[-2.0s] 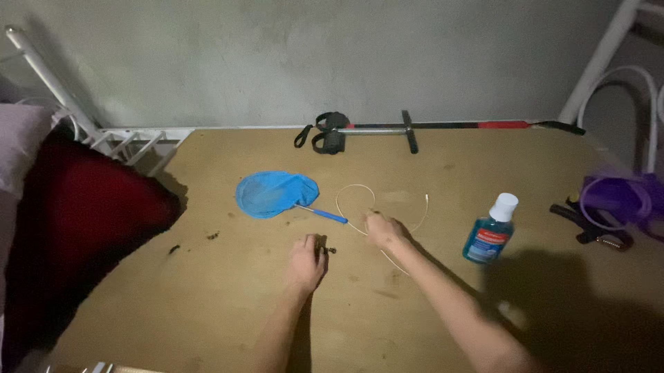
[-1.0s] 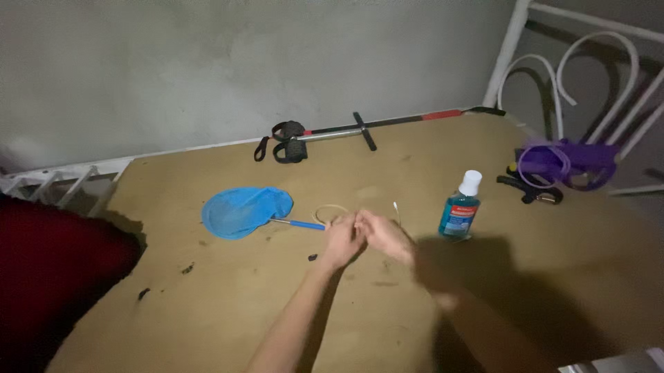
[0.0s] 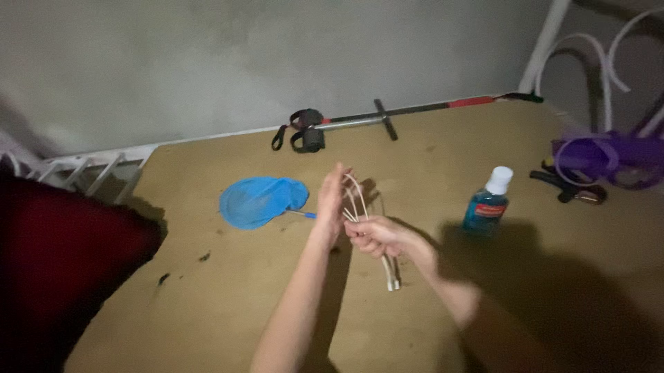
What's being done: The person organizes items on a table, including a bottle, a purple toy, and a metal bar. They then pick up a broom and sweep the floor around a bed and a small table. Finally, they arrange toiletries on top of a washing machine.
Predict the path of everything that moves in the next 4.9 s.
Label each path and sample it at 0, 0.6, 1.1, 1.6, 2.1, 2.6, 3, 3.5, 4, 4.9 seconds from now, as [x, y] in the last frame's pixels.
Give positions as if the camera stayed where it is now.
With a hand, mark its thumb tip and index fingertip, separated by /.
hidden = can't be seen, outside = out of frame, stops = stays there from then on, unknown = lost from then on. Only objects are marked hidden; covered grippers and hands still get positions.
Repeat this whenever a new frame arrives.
white charging cable: [367, 223] [366, 215] [353, 213] [315, 211] [289, 228] stops
small blue fish net: [266, 202] [272, 194] [284, 186] [263, 217] stops
mouthwash bottle with white cap: [487, 206] [487, 206] [487, 206] [487, 206] [487, 206] [392, 190] [309, 193] [391, 212] stops
purple plastic toy: [609, 161] [609, 161] [609, 161] [609, 161] [609, 161] [609, 161] [609, 161] [609, 161] [630, 183] [540, 178]
black hand grip strengthener: [569, 186] [569, 186] [569, 186] [569, 186] [569, 186] [569, 186] [569, 186] [569, 186] [546, 208] [517, 196]
left hand: [334, 170]/[348, 176] [328, 194]/[315, 191] [296, 224]/[284, 214] [299, 234]/[288, 222] [409, 231]/[401, 197] [403, 207]/[386, 195] [323, 210]/[307, 206] [415, 225]/[409, 198] [569, 238]/[558, 198] [499, 195]/[477, 180]
right hand: [351, 226]/[354, 235] [368, 210]/[359, 214] [352, 205]/[347, 210] [323, 211]/[321, 211] [400, 234]/[397, 227] [412, 228]/[417, 209] [352, 243]/[359, 217] [424, 242]/[422, 227] [591, 226]/[587, 190] [531, 184]/[556, 156]

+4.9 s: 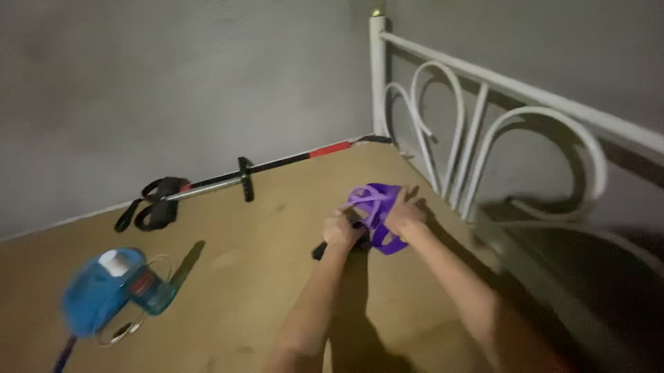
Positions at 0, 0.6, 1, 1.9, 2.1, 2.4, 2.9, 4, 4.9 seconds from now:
purple plastic toy: [378, 216] [413, 217] stops
black hand grip strengthener: [342, 241] [268, 265] stops
metal spring exerciser with black pedals: [203, 191] [203, 191] [203, 191] [278, 195] [293, 207] [302, 219] [336, 235] [211, 243] [211, 243]
left hand: [363, 229]/[343, 215] [319, 226]/[316, 229] [309, 255]/[300, 253] [291, 230]/[284, 223] [293, 230]/[286, 222] [304, 233]/[299, 227] [358, 238]/[347, 224] [319, 222]/[315, 216] [323, 251]/[316, 235]
right hand: [388, 216]/[409, 186] [339, 249]/[337, 223] [322, 243]/[311, 226] [311, 239]/[317, 241] [316, 260]/[325, 261] [321, 235]/[321, 219] [359, 260]/[364, 264] [345, 220]/[341, 204] [334, 237]/[328, 222]

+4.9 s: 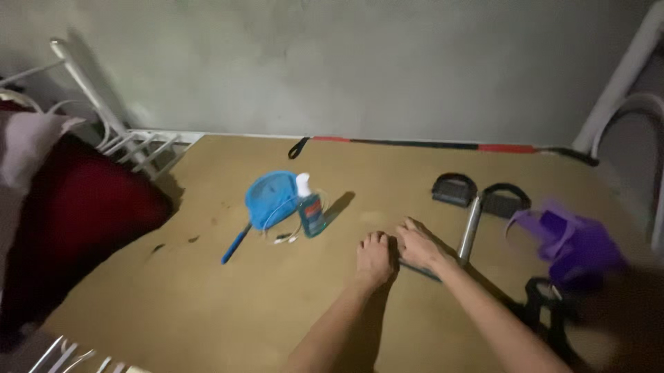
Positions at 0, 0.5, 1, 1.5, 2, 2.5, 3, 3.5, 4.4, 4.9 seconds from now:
left hand: [388, 258]/[384, 239] [391, 249]/[389, 237] [450, 320]/[434, 268] [465, 330]/[456, 286] [476, 331]/[462, 284] [388, 269]/[398, 262] [332, 273]/[328, 255] [329, 269]/[325, 249] [158, 278]/[164, 253] outside
right hand: [402, 246]/[398, 227] [433, 269]/[426, 243] [463, 293]/[468, 268] [480, 282]/[499, 266] [481, 265]/[492, 248] [425, 261]/[426, 254] [342, 279]/[333, 260] [349, 294]/[344, 268] [196, 271]/[211, 254] outside

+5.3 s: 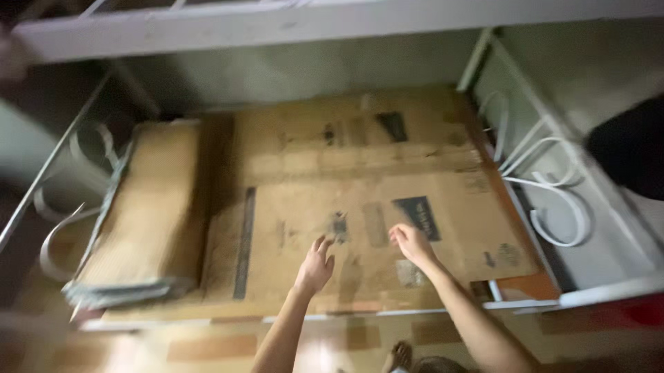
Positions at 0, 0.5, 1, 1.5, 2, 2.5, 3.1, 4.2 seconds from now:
left hand: [330, 257]/[330, 241] [244, 342]/[237, 335] outside outside outside outside outside outside
right hand: [394, 230]/[390, 234] [321, 268]/[319, 263] [223, 349]/[214, 343] outside outside outside outside outside

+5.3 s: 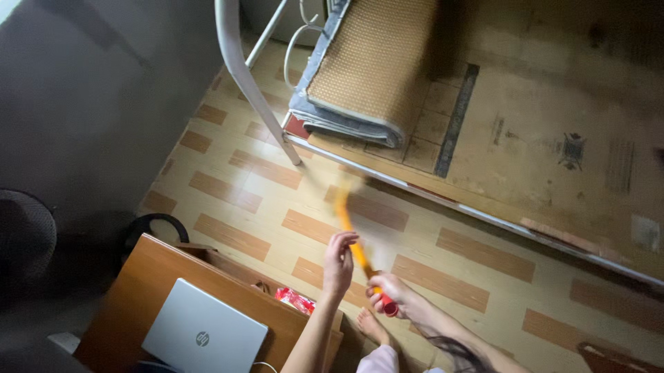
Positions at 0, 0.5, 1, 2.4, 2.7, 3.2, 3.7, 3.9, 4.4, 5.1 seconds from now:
straw broom with orange handle: [355, 247] [322, 276] [457, 297] [327, 249] [329, 206] [411, 232] [481, 279] [418, 276] [482, 342] [407, 292]
left hand: [349, 247]/[355, 237] [332, 289]/[338, 277] [395, 322]/[402, 314] [366, 271]/[373, 261] [346, 248]/[353, 240] [384, 265]/[392, 262] [404, 274]/[413, 273] [410, 287]/[420, 288] [413, 328]/[421, 325] [426, 320]/[435, 317]
right hand: [371, 282]/[372, 281] [368, 285]/[369, 293] [453, 343]/[452, 347] [355, 269]/[355, 272] [344, 230]/[343, 231] [430, 276]/[425, 271] [453, 324]/[454, 322] [414, 332]/[412, 338] outside [413, 308]/[414, 317]

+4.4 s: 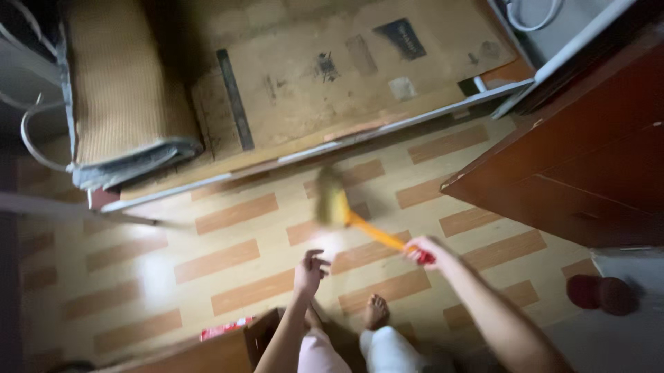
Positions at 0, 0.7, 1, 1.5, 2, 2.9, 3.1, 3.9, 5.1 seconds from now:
straw broom with orange handle: [368, 228] [282, 235] [381, 196] [359, 229] [428, 217] [522, 301] [534, 299] [430, 237] [469, 267]
left hand: [317, 258]/[323, 251] [310, 243]/[317, 236] [316, 247]/[324, 239] [372, 232]/[380, 227] [439, 240]/[448, 235] [495, 270]/[503, 279] [501, 271]/[506, 279] [455, 224]/[459, 232] [471, 223]/[479, 228]
right hand: [401, 247]/[400, 248] [306, 243]/[311, 250] [395, 216]/[394, 219] [400, 242]/[397, 245] [432, 267]/[426, 256] [498, 310]/[492, 317] [522, 319]/[516, 327] [416, 278]/[410, 277] [437, 303]/[444, 300]

